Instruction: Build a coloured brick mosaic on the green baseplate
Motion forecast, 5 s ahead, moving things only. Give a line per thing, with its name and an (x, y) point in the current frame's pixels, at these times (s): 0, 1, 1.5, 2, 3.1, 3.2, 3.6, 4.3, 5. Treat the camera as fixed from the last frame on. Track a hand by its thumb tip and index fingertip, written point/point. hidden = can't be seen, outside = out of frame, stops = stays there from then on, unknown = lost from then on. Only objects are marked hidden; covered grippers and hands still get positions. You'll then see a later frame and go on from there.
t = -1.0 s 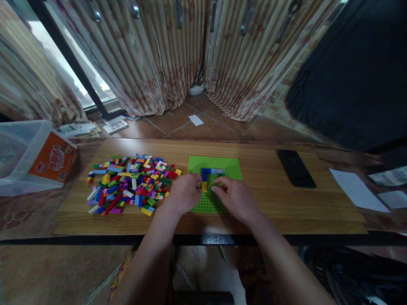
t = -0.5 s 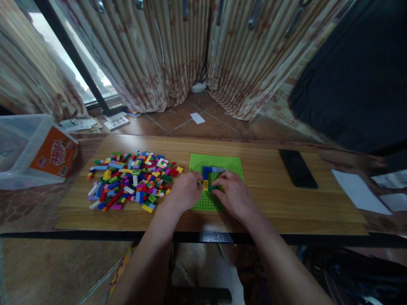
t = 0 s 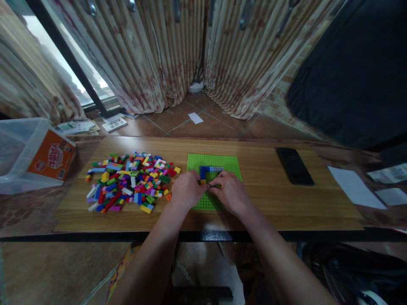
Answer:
small orange brick: hidden (169, 200) (169, 200) hidden (218, 188) (218, 187) (218, 188) (221, 186) (221, 185)
left hand: (206, 185)/(198, 181) (206, 180)/(200, 180) (225, 172)/(226, 173) (191, 161)/(195, 167) (204, 181)/(208, 181) (206, 182)/(210, 181) (212, 185)/(216, 185) (217, 188)/(218, 188) (217, 188)/(217, 191)
right hand: (211, 189)/(209, 188) (230, 172)/(227, 170) (204, 184)/(200, 184) unknown

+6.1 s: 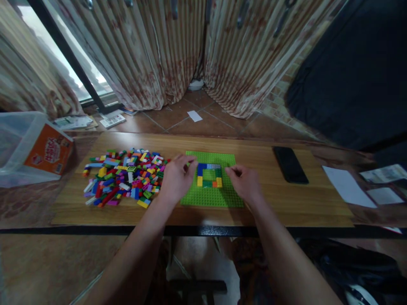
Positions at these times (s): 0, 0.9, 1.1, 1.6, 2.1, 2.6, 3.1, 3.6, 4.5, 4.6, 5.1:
left hand: (196, 164)/(199, 162) (156, 150)/(161, 150) (163, 153)/(167, 151) (198, 173)/(200, 164) (202, 179)/(208, 173) (211, 171)/(206, 160) (226, 183)/(225, 171) unknown
right hand: (227, 170)/(227, 177) (168, 268)/(159, 264) (178, 242)/(170, 236) (235, 161)/(231, 159) (209, 161)/(212, 153) (204, 169)/(206, 156) (202, 172)/(206, 154) (201, 172)/(208, 154) unknown

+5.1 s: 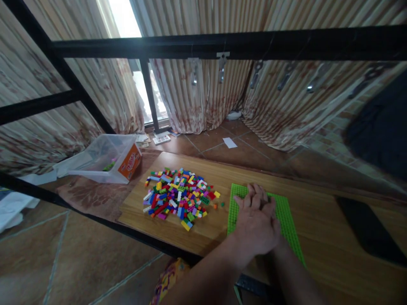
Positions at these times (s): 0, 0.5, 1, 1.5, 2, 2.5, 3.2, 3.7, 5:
small light purple brick: hidden hidden hidden hidden hidden hidden hidden (231, 193) (240, 189)
small blue and yellow piece: hidden hidden hidden hidden hidden hidden hidden (236, 193) (247, 194)
left hand: (280, 225)/(278, 206) (251, 182)/(255, 177) (246, 207)/(245, 196) (243, 211)/(245, 205) (243, 213)/(243, 204) (220, 185)/(219, 179) (179, 183)/(179, 178) (237, 199)/(239, 188) (245, 196)/(245, 186)
right hand: (240, 201)/(248, 185) (284, 190)/(282, 185) (270, 207)/(270, 213) (269, 214)/(267, 213) (269, 214)/(267, 213) (263, 212)/(261, 210) (264, 204)/(263, 207) (241, 196)/(238, 190) (253, 192)/(247, 193)

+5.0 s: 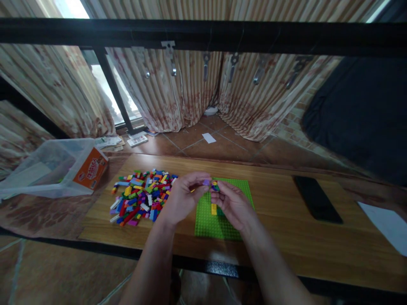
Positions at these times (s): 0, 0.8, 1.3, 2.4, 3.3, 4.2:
small light purple brick: (206, 182) (151, 168) hidden hidden hidden hidden
small blue and yellow piece: (214, 186) (186, 204) hidden (192, 193) (192, 193) hidden
green square brick: hidden hidden hidden (208, 180) (241, 175) (235, 183)
left hand: (210, 188)/(211, 179) (157, 169)/(155, 165) (161, 190)/(169, 187) (191, 185)/(198, 184) (188, 195)/(195, 196) (192, 194)/(200, 191)
right hand: (217, 183)/(214, 185) (181, 210)/(177, 200) (183, 199)/(179, 197) (211, 180)/(209, 177) (244, 177)/(242, 173) (235, 187)/(234, 182)

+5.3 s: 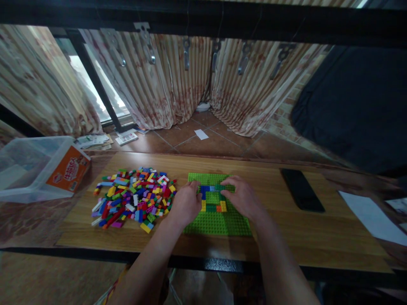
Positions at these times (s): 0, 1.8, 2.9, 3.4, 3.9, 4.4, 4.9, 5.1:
yellow brick: hidden hidden hidden hidden (191, 187) (204, 184) (177, 170) (140, 163)
small dark purple piece: hidden hidden hidden hidden (195, 186) (197, 186) (199, 186) (183, 205)
left hand: (198, 194)/(200, 186) (178, 187)/(184, 185) (114, 185)/(114, 180) (106, 196)/(110, 190) (194, 185)/(195, 185) (206, 188)/(203, 183) (176, 171)/(176, 170) (141, 165)/(140, 167)
right hand: (223, 191)/(220, 187) (214, 191)/(213, 189) (176, 209)/(180, 208) (185, 197)/(187, 200) (192, 194)/(195, 179) (204, 189)/(203, 181) (196, 189)/(195, 184) (182, 206)/(176, 205)

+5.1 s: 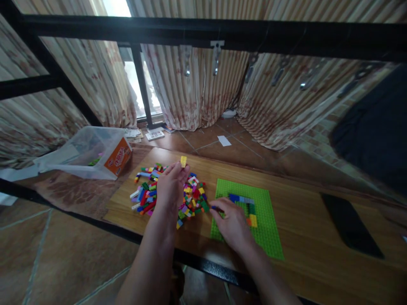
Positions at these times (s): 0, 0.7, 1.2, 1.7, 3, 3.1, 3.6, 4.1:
yellow brick: (184, 161) (217, 180) (253, 194) (243, 204) (238, 203) stops
left hand: (185, 163)/(183, 165) (219, 180)/(218, 181) (230, 190)/(234, 192) (226, 197)/(228, 193) (231, 198)/(230, 193) stops
right hand: (213, 209)/(208, 207) (224, 195)/(226, 181) (249, 199)/(250, 191) (241, 211)/(242, 201) (242, 204)/(238, 203) (241, 203)/(237, 202) (244, 196)/(244, 193) (242, 198)/(242, 196)

